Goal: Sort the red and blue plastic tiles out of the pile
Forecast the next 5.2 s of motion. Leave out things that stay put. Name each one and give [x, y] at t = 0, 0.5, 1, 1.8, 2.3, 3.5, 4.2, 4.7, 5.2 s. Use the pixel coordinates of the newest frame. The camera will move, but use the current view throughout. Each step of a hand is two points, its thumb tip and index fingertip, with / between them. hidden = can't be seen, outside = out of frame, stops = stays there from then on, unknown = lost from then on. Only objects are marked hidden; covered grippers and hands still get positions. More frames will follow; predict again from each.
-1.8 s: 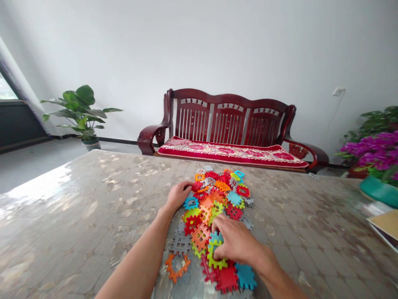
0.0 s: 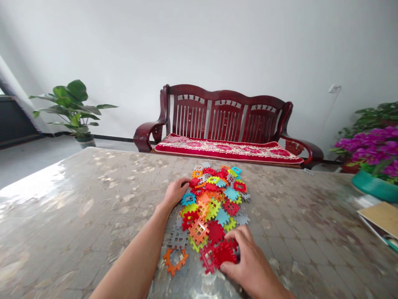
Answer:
pile of colorful plastic tiles: [209, 209] [209, 209] [209, 209] [209, 209] [209, 209] [209, 209] [212, 216] [211, 210] [203, 197]
solid red tile: [225, 253] [231, 209] hidden hidden hidden hidden hidden hidden hidden
dark red grid tile: [231, 208] [231, 208] [231, 208] [226, 206] [233, 199] [244, 193] stops
left hand: [187, 184]/[192, 183] [188, 184]/[192, 182] [189, 181]/[192, 179] [198, 189]/[200, 180] [198, 188]/[200, 181] [188, 178]/[190, 172] [201, 233]/[197, 196] [201, 227]/[202, 194] [186, 198]/[192, 176]
right hand: [229, 264]/[225, 241] [228, 215]/[229, 203] [233, 184]/[236, 179] [226, 207]/[231, 202] [232, 199]/[233, 192] [232, 196]/[229, 193] [216, 202]/[218, 205] [204, 201]/[206, 194] [193, 181]/[195, 178]

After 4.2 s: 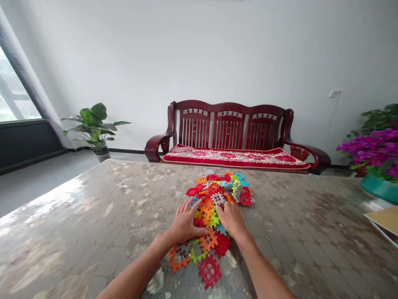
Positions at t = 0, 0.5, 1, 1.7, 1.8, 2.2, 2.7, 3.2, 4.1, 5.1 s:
pile of colorful plastic tiles: [213, 212] [212, 207] [207, 197] [206, 196] [209, 190] stops
lime green grid tile: hidden hidden [222, 230] [222, 230] [222, 230] [221, 231] [226, 226] [227, 223] [211, 211] [203, 206]
lime green frame tile: [199, 251] [199, 251] [199, 251] [199, 251] [199, 251] [199, 251] [200, 235] [198, 236] [195, 238] [195, 234]
orange frame tile: [180, 258] [180, 258] [180, 258] [180, 258] [180, 258] [178, 259] [187, 235] [187, 228] [188, 218] hidden
left hand: [207, 234]/[202, 200] [206, 228]/[206, 198] [192, 202]/[197, 181] [183, 196]/[189, 176] [186, 200]/[190, 180] [174, 298]/[195, 228] [191, 242]/[201, 220] [189, 238]/[194, 216] [195, 227]/[193, 204] [198, 242]/[199, 208]
right hand: [219, 205]/[222, 208] [208, 204]/[210, 198] [198, 186]/[200, 183] [210, 190]/[206, 180] [212, 199]/[209, 190] [223, 256]/[212, 221] [228, 232]/[227, 222] [227, 226]/[226, 215] [210, 212]/[212, 208] [200, 209]/[201, 206]

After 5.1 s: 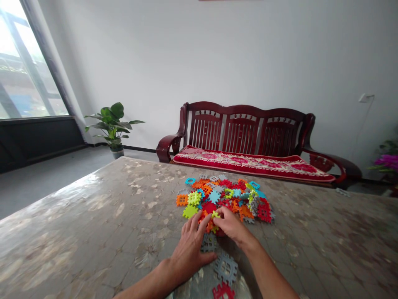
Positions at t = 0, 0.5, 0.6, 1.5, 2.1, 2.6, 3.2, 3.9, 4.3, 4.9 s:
lime green grid tile: [216, 217] [221, 207] [223, 194] [222, 195] [222, 195] [222, 195] [222, 195] hidden hidden hidden
red window tile: [223, 292] [223, 292] [223, 292] [218, 293] [229, 258] [232, 213] hidden hidden hidden hidden
gray frame tile: [226, 268] [226, 268] [226, 268] [223, 267] [232, 256] [237, 215] [237, 212] [226, 201] stops
lime green frame tile: [208, 249] [208, 247] [208, 247] [208, 245] [218, 242] [224, 227] [224, 232] [224, 232] [229, 224] [210, 198]
left hand: [210, 257]/[211, 218] [214, 230]/[220, 203] [217, 214]/[224, 192] [213, 258]/[220, 227] [219, 254]/[220, 243] [227, 228]/[228, 216] [225, 234]/[224, 217] [224, 227]/[224, 218] [226, 217]/[225, 216] [203, 206]/[204, 200]
right hand: [213, 219]/[213, 216] [214, 209]/[214, 199] [218, 197]/[217, 189] [223, 296]/[216, 237] [236, 273]/[228, 251] [239, 221]/[231, 202] [237, 217]/[233, 207] [238, 207]/[231, 204] [237, 214]/[232, 212] [228, 223]/[221, 219]

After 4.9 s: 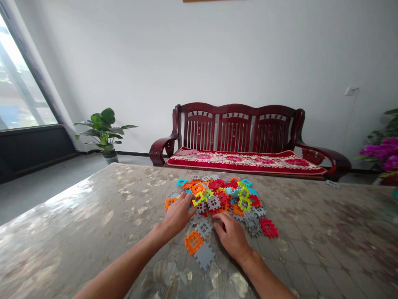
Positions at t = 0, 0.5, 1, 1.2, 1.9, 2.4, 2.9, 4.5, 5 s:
dark red grid tile: [268, 228] [268, 228] [268, 228] [268, 228] [268, 228] [268, 233] hidden [265, 221] [251, 195]
orange window tile: [194, 243] [194, 243] [195, 236] [194, 238] [192, 241] [193, 241] [193, 241] [197, 190] [197, 190]
solid gray tile: [205, 256] [205, 256] [198, 253] [196, 249] [194, 245] [193, 253] [193, 250] [194, 192] [194, 192]
gray window tile: [205, 228] [204, 230] [205, 231] [207, 235] [211, 239] [221, 228] stops
left hand: [193, 208]/[195, 201] [186, 219]/[192, 209] [197, 249]/[203, 229] [199, 272]/[201, 226] [199, 269]/[196, 240] [191, 273]/[195, 248] [191, 264]/[198, 243] [172, 193]/[172, 193] [174, 196]/[175, 195]
right hand: [217, 224]/[211, 220] [208, 232]/[206, 225] [212, 229]/[206, 224] [212, 232]/[209, 227] [217, 233]/[213, 228] [254, 226]/[251, 211] [250, 227]/[248, 216] [267, 227]/[262, 215] [248, 196]/[248, 189]

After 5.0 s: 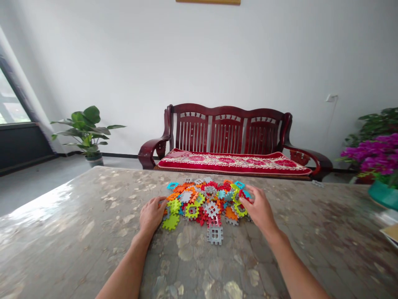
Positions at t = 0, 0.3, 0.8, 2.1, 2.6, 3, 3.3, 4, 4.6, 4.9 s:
gray window tile: [215, 234] [214, 233] [215, 215] [207, 236] stops
left hand: [165, 201]/[166, 199] [166, 200]/[167, 200] [167, 199]/[167, 197] [173, 197]/[173, 192] [173, 198]/[175, 191] [175, 199]/[177, 196] stops
right hand: [241, 199]/[241, 192] [217, 236]/[219, 224] [217, 212]/[218, 212] [252, 196]/[248, 196] [254, 196]/[247, 197] [254, 194]/[246, 198] [251, 194]/[246, 198] [250, 195]/[245, 198] [235, 201]/[235, 200] [209, 232]/[212, 214]

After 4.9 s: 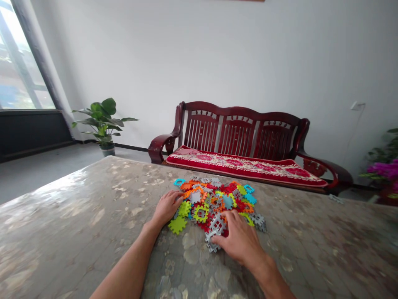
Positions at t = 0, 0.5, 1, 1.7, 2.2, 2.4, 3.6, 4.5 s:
gray window tile: [213, 238] [216, 231] [234, 209] [243, 201] [243, 201] [243, 201] hidden hidden
left hand: [183, 198]/[185, 196] [182, 198]/[185, 196] [183, 198]/[185, 196] [182, 198]/[185, 196] [183, 197]/[185, 196] [183, 197]/[185, 196] [183, 197]/[181, 192] [162, 185]/[168, 181]
right hand: [216, 236]/[221, 218] [222, 236]/[219, 223] [233, 209]/[232, 203] [223, 229]/[204, 212] [210, 222]/[199, 214] [214, 217]/[204, 208] [238, 208]/[233, 192] [237, 212]/[228, 204]

